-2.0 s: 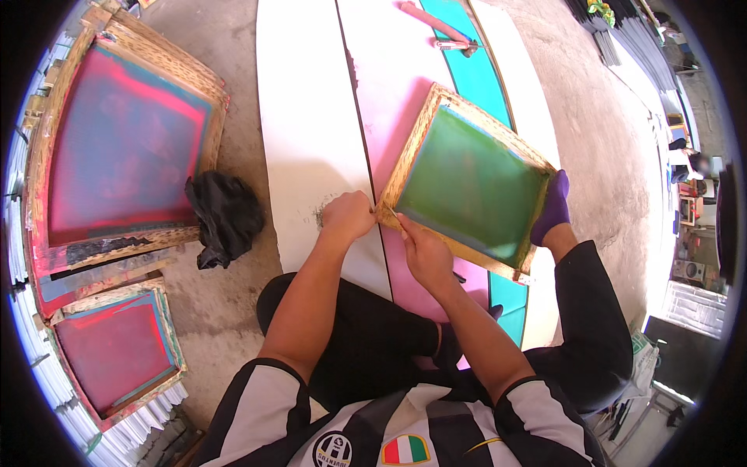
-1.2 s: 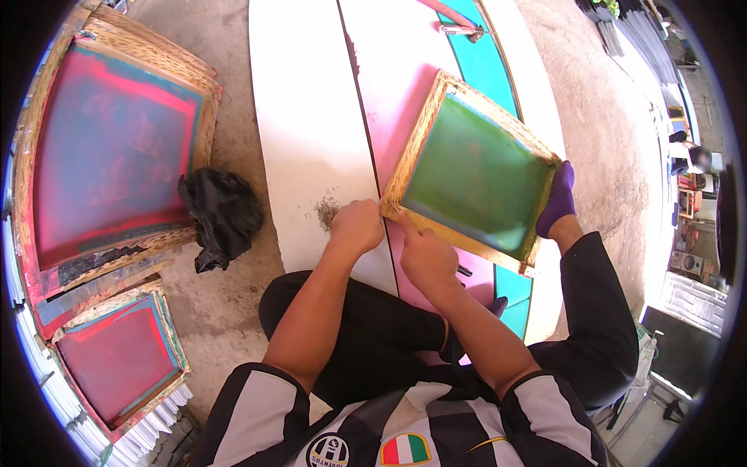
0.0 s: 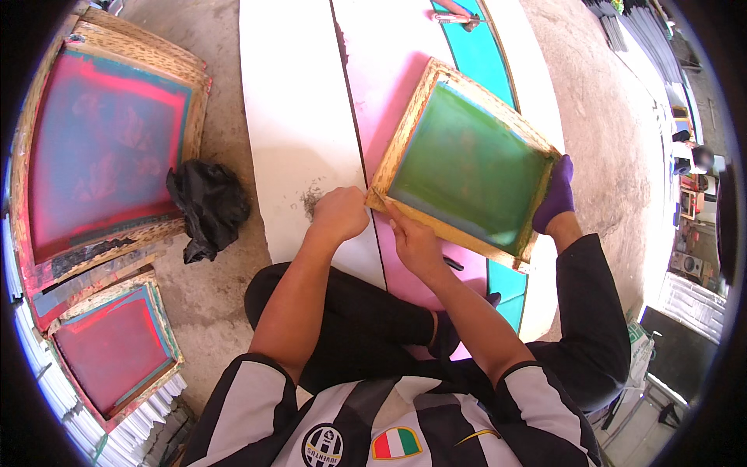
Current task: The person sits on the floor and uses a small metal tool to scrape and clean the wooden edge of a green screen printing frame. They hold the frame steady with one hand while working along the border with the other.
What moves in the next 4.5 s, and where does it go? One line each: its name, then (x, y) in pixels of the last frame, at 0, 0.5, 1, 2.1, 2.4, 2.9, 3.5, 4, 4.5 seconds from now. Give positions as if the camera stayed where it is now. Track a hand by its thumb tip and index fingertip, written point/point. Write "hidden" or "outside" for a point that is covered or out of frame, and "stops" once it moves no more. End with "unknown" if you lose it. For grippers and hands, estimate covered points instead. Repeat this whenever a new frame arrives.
right hand: (393, 222)/(389, 204) (402, 224)/(398, 204) (400, 229)/(395, 209) (411, 224)/(397, 206) (401, 218)/(389, 197) (395, 226)/(387, 205) (401, 224)/(398, 203) (390, 224)/(387, 202) (389, 218)/(387, 199)

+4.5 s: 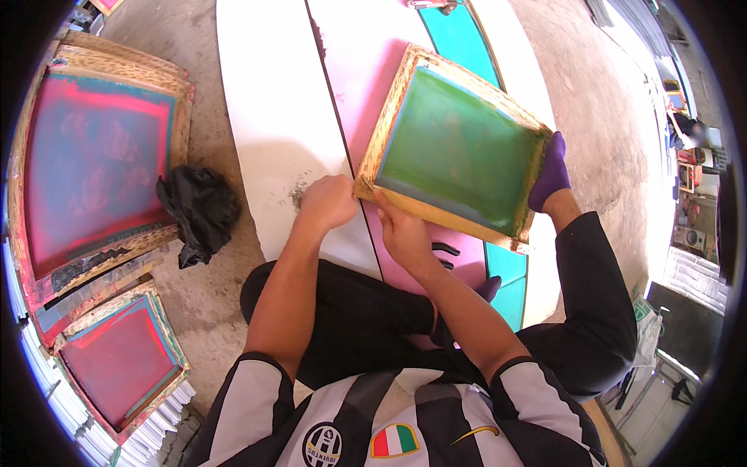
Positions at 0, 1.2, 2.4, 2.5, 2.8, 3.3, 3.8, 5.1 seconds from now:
right hand: (378, 207)/(375, 188) (387, 211)/(380, 193) (391, 212)/(387, 195) (391, 212)/(387, 195) (395, 212)/(389, 195) (393, 204)/(386, 183) (392, 204)/(385, 182) (390, 203)/(380, 186)

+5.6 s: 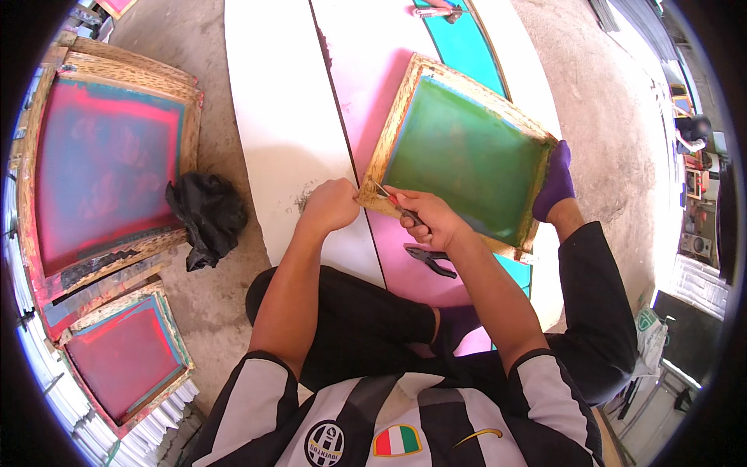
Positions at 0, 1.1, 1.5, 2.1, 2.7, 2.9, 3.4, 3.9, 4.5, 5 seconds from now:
small screwdriver with red and black handle: (396, 202) (387, 193) (388, 191) (397, 203) (391, 192) (390, 191) (390, 193) (389, 191) (396, 186) (390, 184)
left hand: (347, 204)/(350, 208) (355, 202)/(353, 204) (352, 201)/(349, 205) (351, 205)/(352, 205) (351, 202)/(352, 204) (353, 201)/(353, 204) (350, 201)/(351, 203) (349, 201)/(350, 203) (357, 195)/(353, 198) (363, 199)/(355, 203)

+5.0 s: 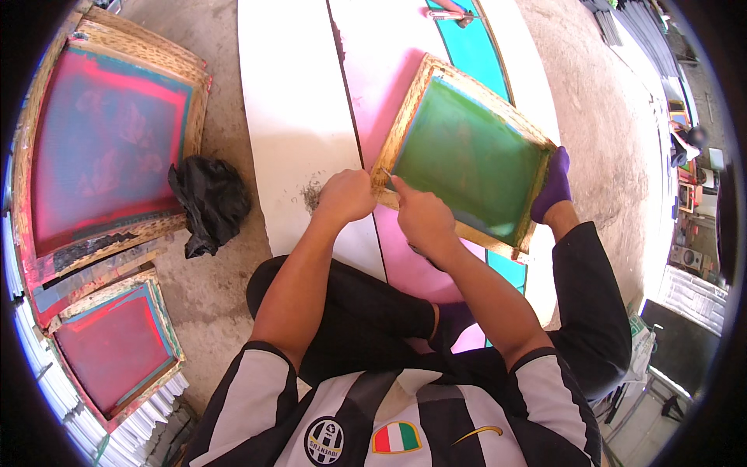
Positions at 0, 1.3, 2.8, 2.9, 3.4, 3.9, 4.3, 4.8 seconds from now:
right hand: (400, 197)/(396, 180) (406, 184)/(393, 179) (404, 184)/(395, 178) (407, 183)/(399, 178) (407, 189)/(401, 174) (403, 189)/(400, 170) (404, 186)/(398, 170) (408, 175)/(393, 174)

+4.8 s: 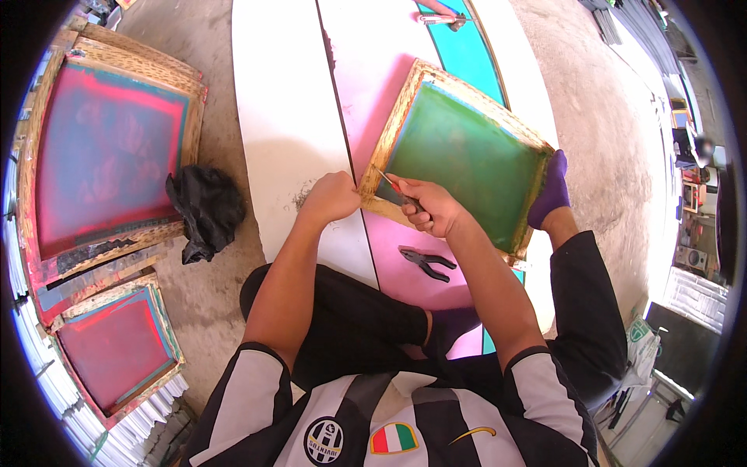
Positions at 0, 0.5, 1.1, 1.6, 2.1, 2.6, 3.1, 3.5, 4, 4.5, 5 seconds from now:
small screwdriver with red and black handle: (398, 190) (393, 183) (391, 181) (392, 187) (399, 189) (395, 175) (389, 174) (395, 176) (398, 182) (395, 172) (396, 169)
left hand: (351, 195)/(349, 203) (350, 195)/(350, 203) (356, 195)/(350, 199) (350, 195)/(348, 204) (354, 194)/(349, 201) (380, 195)/(362, 192) stops
right hand: (401, 181)/(387, 181) (398, 198)/(395, 183) (397, 198)/(392, 181) (396, 197)/(389, 182) (405, 189)/(396, 184) (402, 191)/(396, 174) (397, 192)/(393, 173) (399, 184)/(394, 169) stops

